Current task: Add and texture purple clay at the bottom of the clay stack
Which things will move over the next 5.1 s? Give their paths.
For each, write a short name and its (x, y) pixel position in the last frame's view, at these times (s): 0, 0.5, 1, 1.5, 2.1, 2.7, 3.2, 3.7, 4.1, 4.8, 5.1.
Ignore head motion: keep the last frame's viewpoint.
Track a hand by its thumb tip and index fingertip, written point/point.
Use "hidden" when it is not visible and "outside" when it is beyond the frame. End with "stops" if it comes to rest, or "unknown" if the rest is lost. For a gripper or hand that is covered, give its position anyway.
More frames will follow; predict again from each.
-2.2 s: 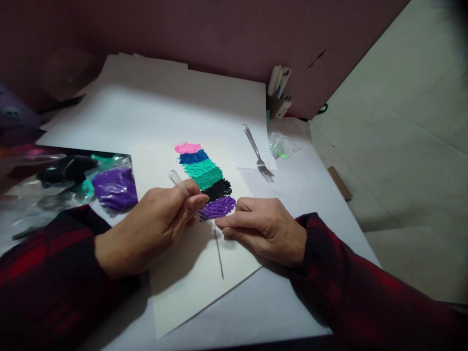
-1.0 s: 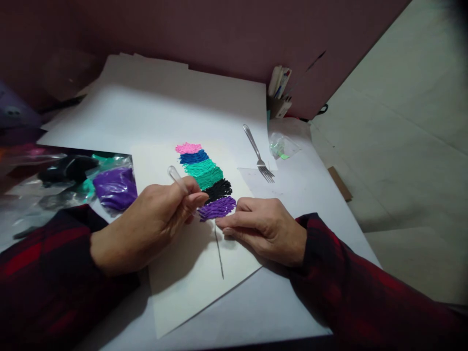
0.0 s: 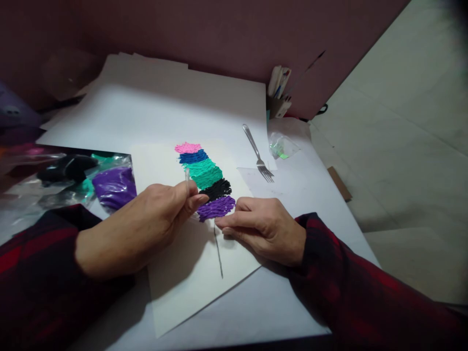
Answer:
clear plastic fork: (189, 190) (181, 186) (183, 188) (185, 190) (184, 190) (186, 195) (184, 197) (171, 189) (181, 192) (148, 298) (224, 318)
left hand: (204, 199)/(192, 212) (198, 191)/(193, 209) (201, 193)/(196, 210) (200, 194)/(192, 211) (198, 194)/(188, 213) (201, 200)/(191, 217) (200, 203)/(195, 216) (193, 193)/(186, 211) (198, 196)/(191, 211) (210, 268)/(199, 258) (237, 317)/(210, 333)
right hand: (226, 232)/(218, 226) (226, 232)/(218, 226) (226, 232)/(218, 226) (226, 231)/(217, 226) (226, 232)/(218, 226) (225, 231)/(217, 226) (226, 231)/(218, 225) (226, 232)/(218, 226) (226, 231)/(218, 226) (232, 257)/(231, 234) (235, 314)/(223, 287)

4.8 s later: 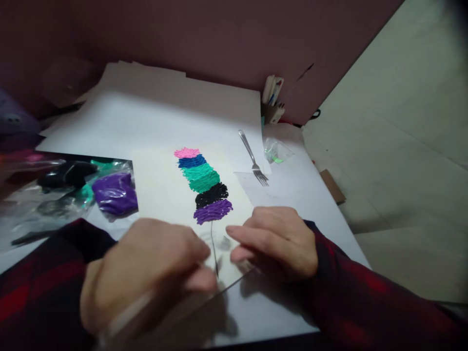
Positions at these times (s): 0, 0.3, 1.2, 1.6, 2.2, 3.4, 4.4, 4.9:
clear plastic fork: (150, 297) (221, 318) (259, 213) (241, 214) (239, 213) (275, 202) (267, 214) hidden
cream paper sheet with multicolored clay feather: (205, 211) (205, 211) (205, 211) (205, 211) (205, 211) (205, 211) (203, 211) (216, 203)
left hand: (207, 268)/(197, 260) (233, 314)/(208, 331) (224, 280)/(226, 252) (218, 282)/(219, 258) (217, 276)/(219, 258) (227, 300)/(216, 261) (196, 280)/(194, 287) (182, 285)/(194, 285)
right hand: (228, 258)/(227, 237) (231, 311)/(220, 286) (239, 216)/(231, 214) (225, 220)/(220, 222) (226, 219)/(221, 220) (250, 200)/(248, 198) (251, 202)/(245, 208) (260, 197)/(249, 191)

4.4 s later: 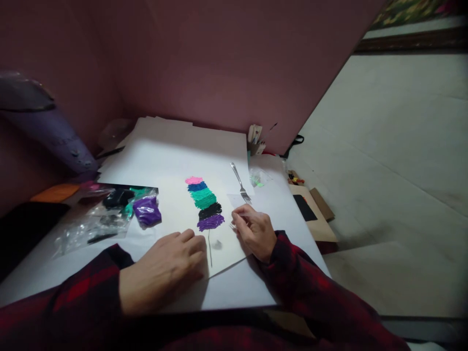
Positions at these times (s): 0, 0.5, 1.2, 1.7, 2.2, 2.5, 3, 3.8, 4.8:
clear plastic fork: (245, 222) hidden hidden (246, 208) (246, 208) (246, 208) (246, 208) hidden hidden
cream paper sheet with multicolored clay feather: (205, 220) (214, 216) stops
thin needle tool: hidden hidden hidden hidden hidden (251, 184) (253, 197) (225, 203) (223, 204)
left hand: (201, 264)/(200, 269) (192, 268)/(199, 270) (184, 222)/(184, 207) (187, 209)/(181, 189) (183, 218)/(185, 219) (215, 246)/(218, 247) (229, 262)/(236, 254) stops
right hand: (236, 215)/(232, 219) (243, 212)/(236, 208) (251, 225)/(244, 221) (257, 212)/(249, 203) (244, 189)/(247, 184) (250, 185)/(252, 182) (256, 199)/(257, 199) (228, 205)/(227, 205) (229, 206)/(227, 208)

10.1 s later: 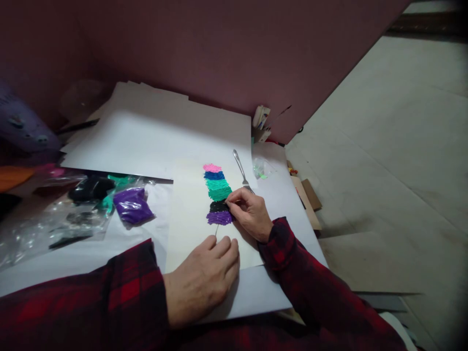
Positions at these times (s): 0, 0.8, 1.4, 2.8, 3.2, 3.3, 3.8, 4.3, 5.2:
right hand: (231, 204)/(230, 206) (233, 207)/(232, 210) (233, 208)/(231, 211) (232, 212)/(231, 216) (234, 209)/(231, 212) (233, 209)/(231, 212) (232, 211)/(231, 214) (231, 212)/(231, 216) (231, 214)/(231, 219)

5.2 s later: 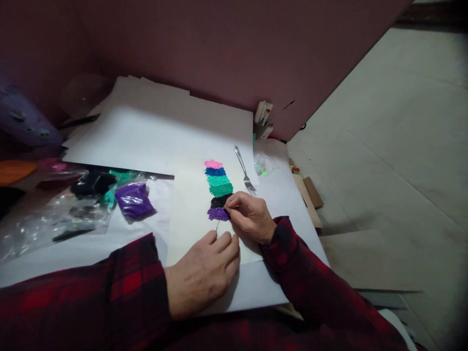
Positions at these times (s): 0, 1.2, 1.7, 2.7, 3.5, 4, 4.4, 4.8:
thin needle tool: (226, 208) (226, 209) (226, 211) (223, 217) (225, 219) (223, 219) stops
right hand: (232, 210)/(232, 214) (233, 211)/(233, 215) (233, 214)/(232, 218) (233, 219)/(231, 224) (233, 221)/(231, 226) stops

